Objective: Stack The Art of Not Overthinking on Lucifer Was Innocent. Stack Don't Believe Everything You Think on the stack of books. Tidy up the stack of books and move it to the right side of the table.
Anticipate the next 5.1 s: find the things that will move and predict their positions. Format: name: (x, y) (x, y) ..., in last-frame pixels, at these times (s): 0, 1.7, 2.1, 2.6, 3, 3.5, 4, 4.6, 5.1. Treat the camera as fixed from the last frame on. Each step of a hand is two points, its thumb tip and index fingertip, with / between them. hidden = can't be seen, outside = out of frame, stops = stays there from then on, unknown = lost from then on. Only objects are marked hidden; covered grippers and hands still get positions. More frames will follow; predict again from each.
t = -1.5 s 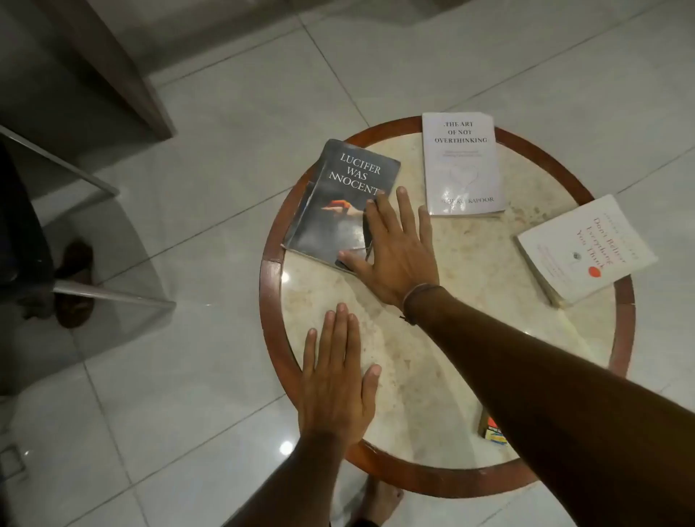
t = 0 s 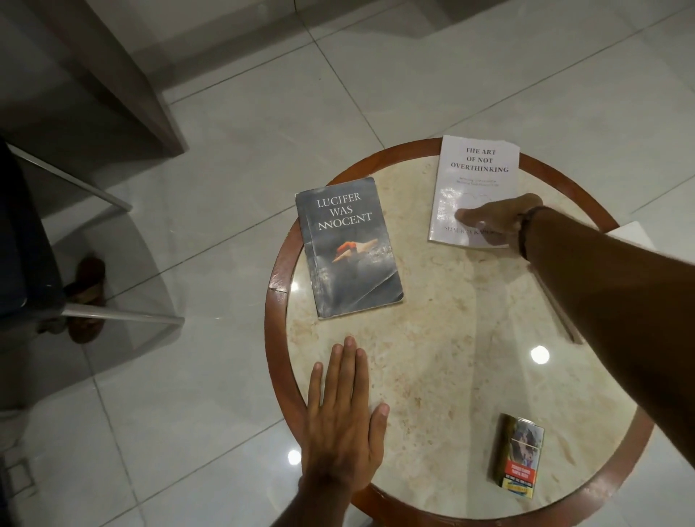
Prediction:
dark book, Lucifer Was Innocent: (349, 248) (349, 248) (349, 248) hidden hidden hidden hidden (380, 203) (546, 192)
pale book, The Art of Not Overthinking: (475, 192) (348, 245) (348, 245) (348, 245) hidden hidden hidden (378, 222) hidden
white book with red title, Don't Believe Everything You Think: (614, 272) (618, 284) (617, 261) (357, 227) (348, 242) (347, 241) (361, 241) (378, 245) (521, 274)
left hand: (384, 400)/(360, 351) (375, 401)/(355, 352) (379, 404)/(359, 352) (379, 399)/(357, 353) (382, 398)/(360, 353) (319, 259)/(302, 247) (334, 264)/(325, 233) (336, 274)/(307, 243) (465, 286)/(461, 243)
right hand: (465, 212)/(488, 203) (581, 288)/(586, 289) (628, 281)/(631, 274) (390, 245)/(384, 234) (373, 253)/(396, 243) (364, 241)/(380, 235) (370, 247)/(389, 211) (385, 263)/(400, 228) (521, 304)/(539, 277)

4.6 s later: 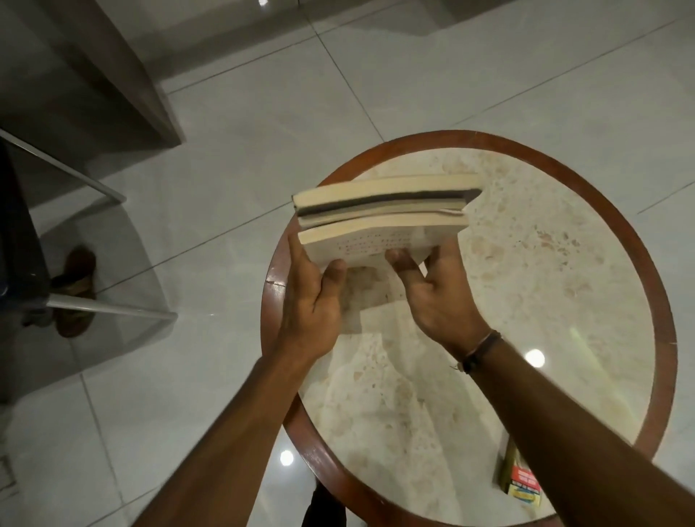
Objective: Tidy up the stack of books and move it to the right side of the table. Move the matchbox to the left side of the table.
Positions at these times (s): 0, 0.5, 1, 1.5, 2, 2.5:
dark book, Lucifer Was Innocent: (386, 192) (564, 184) hidden hidden hidden hidden
white book with red title, Don't Believe Everything You Think: (383, 237) (533, 269) (608, 309) (607, 302) stops
small matchbox pack with red label: (522, 473) (522, 473) (522, 473) (522, 473) (497, 405) (398, 189)
left hand: (338, 266)/(307, 233) (474, 281)/(471, 236) (574, 311)/(559, 284) (478, 377)/(458, 326) (398, 407)/(381, 355) (401, 413)/(386, 362)
right hand: (390, 256)/(407, 219) (533, 301)/(552, 273) (614, 327)/(638, 331) (612, 411)/(641, 409) (467, 409)/(496, 392) (377, 205)/(401, 181)

